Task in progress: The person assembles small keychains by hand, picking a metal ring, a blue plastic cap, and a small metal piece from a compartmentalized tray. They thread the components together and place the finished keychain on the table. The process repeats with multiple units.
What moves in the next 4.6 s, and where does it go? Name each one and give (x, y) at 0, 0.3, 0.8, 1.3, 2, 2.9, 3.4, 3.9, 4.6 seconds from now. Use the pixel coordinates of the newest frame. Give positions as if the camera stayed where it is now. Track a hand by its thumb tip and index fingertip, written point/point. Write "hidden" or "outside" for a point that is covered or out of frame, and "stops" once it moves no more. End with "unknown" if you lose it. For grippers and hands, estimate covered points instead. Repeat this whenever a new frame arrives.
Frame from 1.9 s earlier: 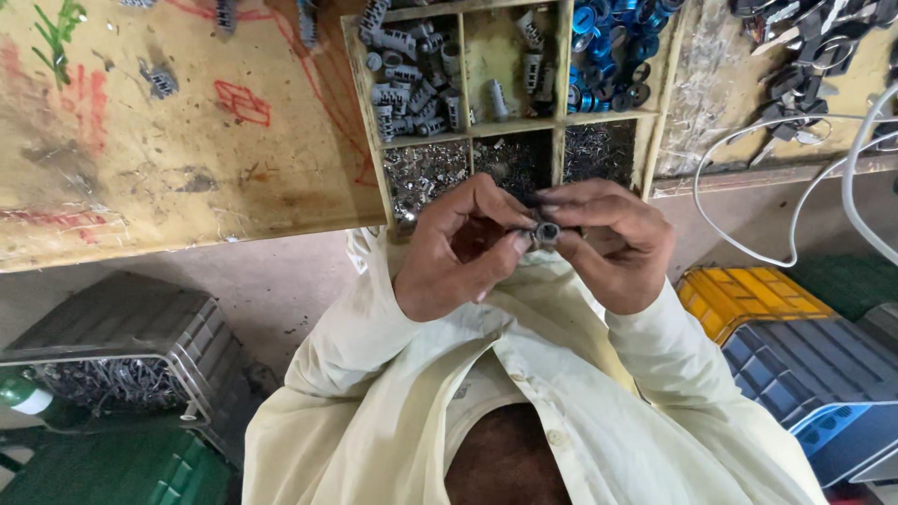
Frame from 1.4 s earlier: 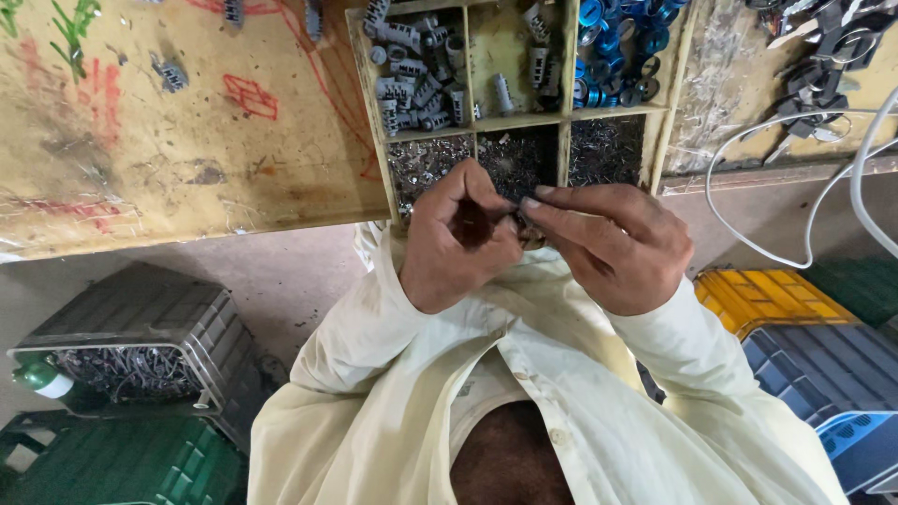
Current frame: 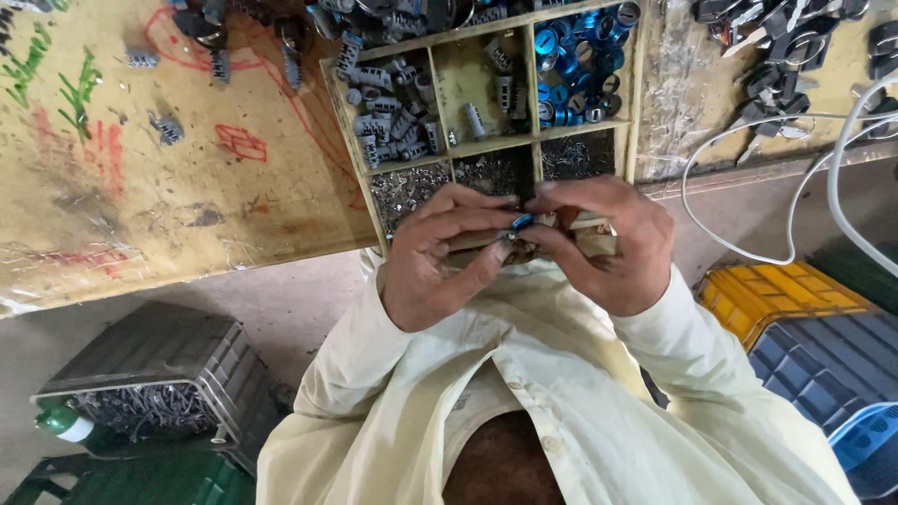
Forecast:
grey lock cylinder: (508, 238) (509, 241) (542, 258) (536, 251) (509, 256) (656, 88) stops
blue cap: (521, 222) (509, 239) (543, 259) (544, 252) (513, 251) hidden hidden hidden (658, 102)
black-headed keys on a ring: hidden hidden hidden (598, 239) (535, 252) (646, 119) stops
left hand: (499, 254)/(511, 222) (496, 256)/(500, 223) (530, 276)/(539, 247) (525, 265)/(536, 236) (508, 264)/(513, 243) (424, 241)/(406, 222) (435, 257)/(435, 242) (486, 227)/(492, 204) (483, 237)/(489, 213)
right hand: (540, 228)/(559, 194) (538, 242)/(535, 231) (681, 72)/(701, 54) (623, 245)/(610, 228) (542, 257)/(536, 233) (486, 209)/(488, 193) (492, 224)/(488, 212) (528, 214)/(527, 199) (519, 225)/(526, 210)

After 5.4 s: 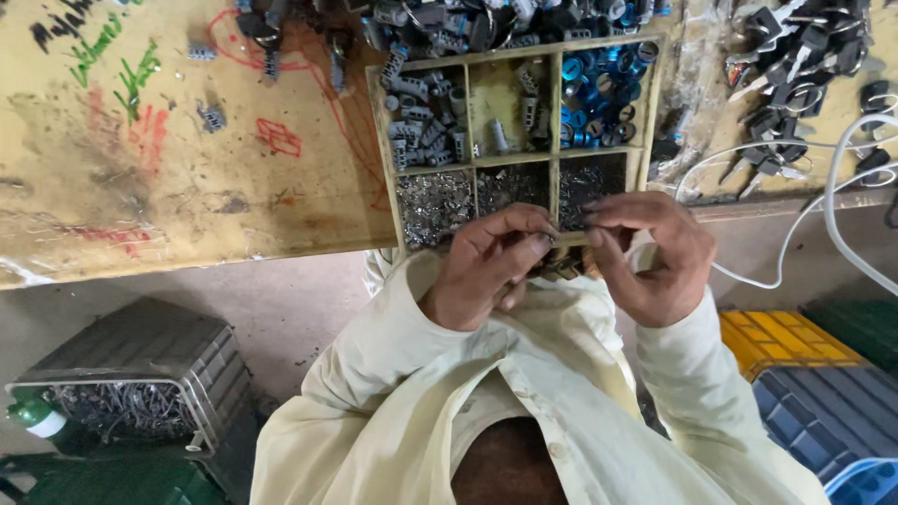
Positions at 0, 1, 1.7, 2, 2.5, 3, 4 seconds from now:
grey lock cylinder: (529, 112) (529, 112) (527, 152) (537, 249) (525, 258) (528, 251) (534, 236)
left hand: (536, 243)/(549, 236) (489, 257)/(489, 238) (473, 250)/(475, 236) (504, 261)/(504, 248) (506, 268)/(493, 256) (537, 268)/(535, 245) (525, 258)/(535, 211)
right hand: (587, 223)/(601, 212) (535, 253)/(516, 241) (528, 159)/(539, 144) (549, 255)/(547, 245) (533, 256)/(541, 238) (548, 237)/(567, 230) (589, 224)/(598, 202)

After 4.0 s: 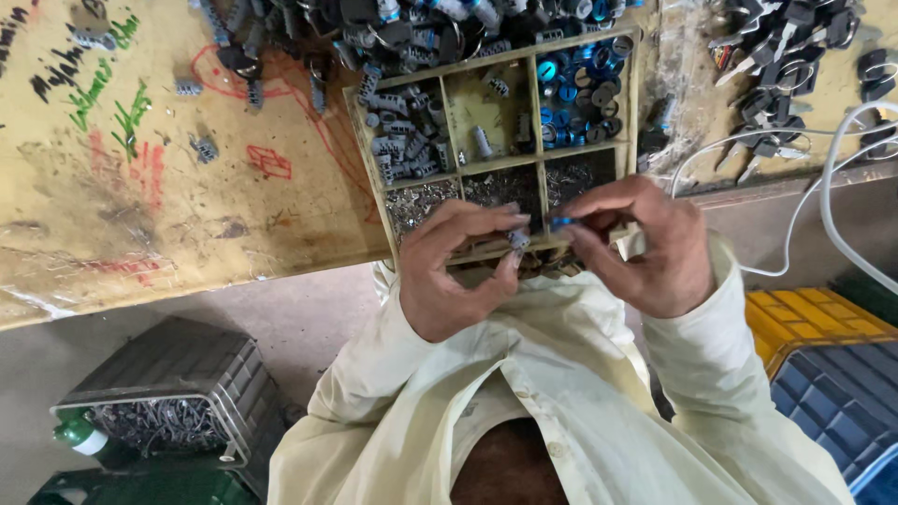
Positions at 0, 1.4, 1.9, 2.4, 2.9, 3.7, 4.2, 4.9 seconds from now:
grey lock cylinder: (662, 112) hidden (724, 110) (623, 144) (586, 197) (552, 172) (531, 185) (459, 184)
grey lock cylinder: (518, 238) (526, 244) (521, 237) (552, 259) (538, 253) (509, 232) (506, 229) (481, 235)
blue cap: (659, 128) hidden hidden (623, 171) (594, 176) (553, 182) (534, 192) (471, 194)
blue cap: (560, 222) (544, 251) (538, 241) (563, 263) (549, 253) (520, 232) (514, 228) (490, 233)
black-headed keys on a ring: (652, 142) (672, 140) (704, 150) (610, 219) (587, 225) (559, 206) (546, 204) (495, 215)
left hand: (507, 262)/(512, 216) (530, 263)/(538, 235) (525, 262)/(537, 230) (534, 269)/(552, 241) (526, 259)/(540, 237) (505, 247)/(512, 221) (501, 248)/(508, 221) (483, 255)/(470, 234)
right hand: (570, 225)/(577, 203) (677, 158)/(686, 139) (699, 147)/(717, 119) (612, 248)/(655, 219) (584, 256)/(632, 235) (561, 233)/(608, 213) (545, 238)/(588, 218) (519, 239)/(520, 205)

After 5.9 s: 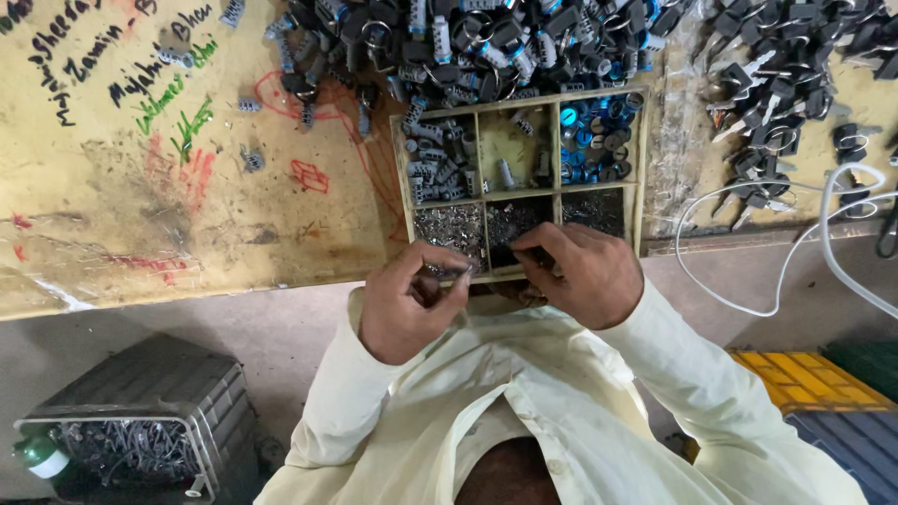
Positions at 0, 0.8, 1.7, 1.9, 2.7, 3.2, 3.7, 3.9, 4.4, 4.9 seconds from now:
left hand: (465, 279)/(455, 265) (457, 259)/(448, 246) (518, 282)/(527, 266) (516, 279)/(523, 259) (511, 288)/(518, 268) (512, 288)/(515, 270) (529, 293)/(531, 278) (535, 287)/(538, 275) (524, 273)/(536, 265) (487, 289)/(482, 270)
right hand: (525, 260)/(531, 244) (521, 269)/(526, 256) (552, 282)/(546, 275) (547, 282)/(544, 273) (538, 288)/(545, 276) (577, 244)/(582, 241) (601, 244)/(608, 237) (591, 252)/(605, 247) (547, 274)/(566, 267) (522, 289)/(508, 274)

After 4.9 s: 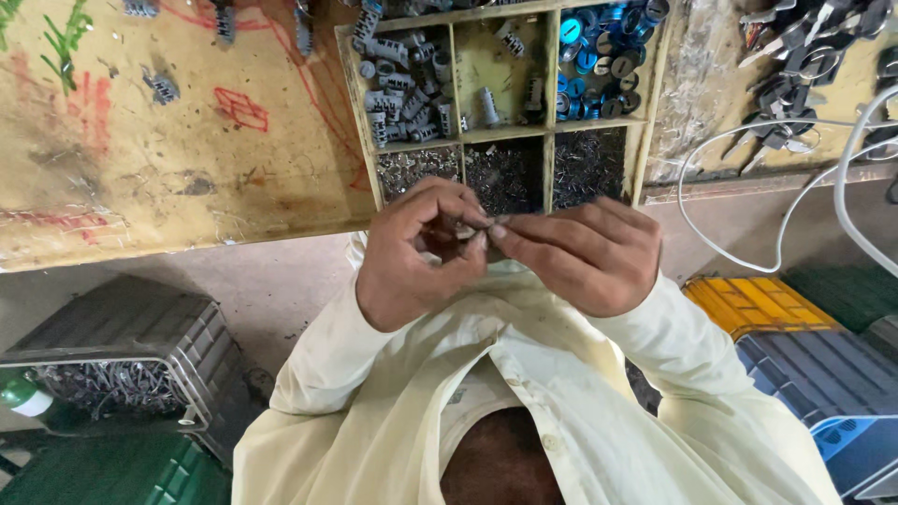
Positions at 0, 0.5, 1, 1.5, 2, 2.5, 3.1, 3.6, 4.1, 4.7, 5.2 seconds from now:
grey lock cylinder: (511, 38) (511, 38) (511, 38) (503, 48) (519, 243) (495, 230) (494, 238) (518, 226) (522, 236) (542, 291) (520, 244)
blue cap: hidden hidden hidden hidden hidden hidden hidden (564, 182) (529, 229) (554, 294) (535, 247)
left hand: (480, 246)/(474, 224) (433, 242)/(429, 223) (444, 255)/(443, 232) (436, 224)/(431, 206) (482, 258)/(472, 242) (485, 254)/(465, 232) (486, 256)/(503, 222) (503, 254)/(524, 204) (514, 251)/(520, 213) (542, 313)/(552, 274) (526, 264)/(534, 232)
right hand: (522, 248)/(507, 233) (475, 241)/(454, 230) (472, 246)/(461, 235) (498, 60)/(507, 30) (527, 243)/(532, 224) (515, 233)/(510, 223) (516, 254)/(528, 239) (570, 182)/(597, 174) (547, 240)/(541, 218) (568, 294)/(540, 255) (798, 105)/(844, 86)

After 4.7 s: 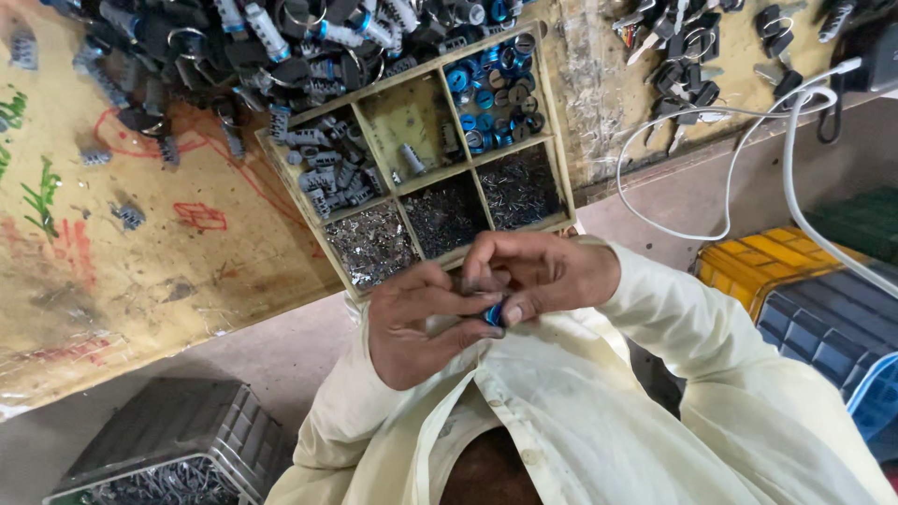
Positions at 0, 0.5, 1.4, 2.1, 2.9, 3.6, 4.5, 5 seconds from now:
grey lock cylinder: (484, 314) (459, 275) hidden (553, 91) stops
blue cap: (494, 314) (471, 274) hidden hidden hidden hidden hidden hidden
black-headed keys on a ring: hidden (674, 75) (491, 335) (564, 126) stops
left hand: (492, 334)/(487, 297) (468, 292)/(465, 262) (460, 332)/(473, 307) (373, 274)/(360, 264) (407, 312)/(407, 292) (396, 271)/(392, 248) (417, 263)/(414, 238) (423, 268)/(431, 245)
right hand: (505, 312)/(474, 282) (661, 92)/(688, 68) (494, 346)/(472, 342) (431, 247)/(419, 227) (435, 256)/(428, 242) (457, 233)/(460, 221) (464, 238)/(464, 215) (466, 259)/(470, 200)

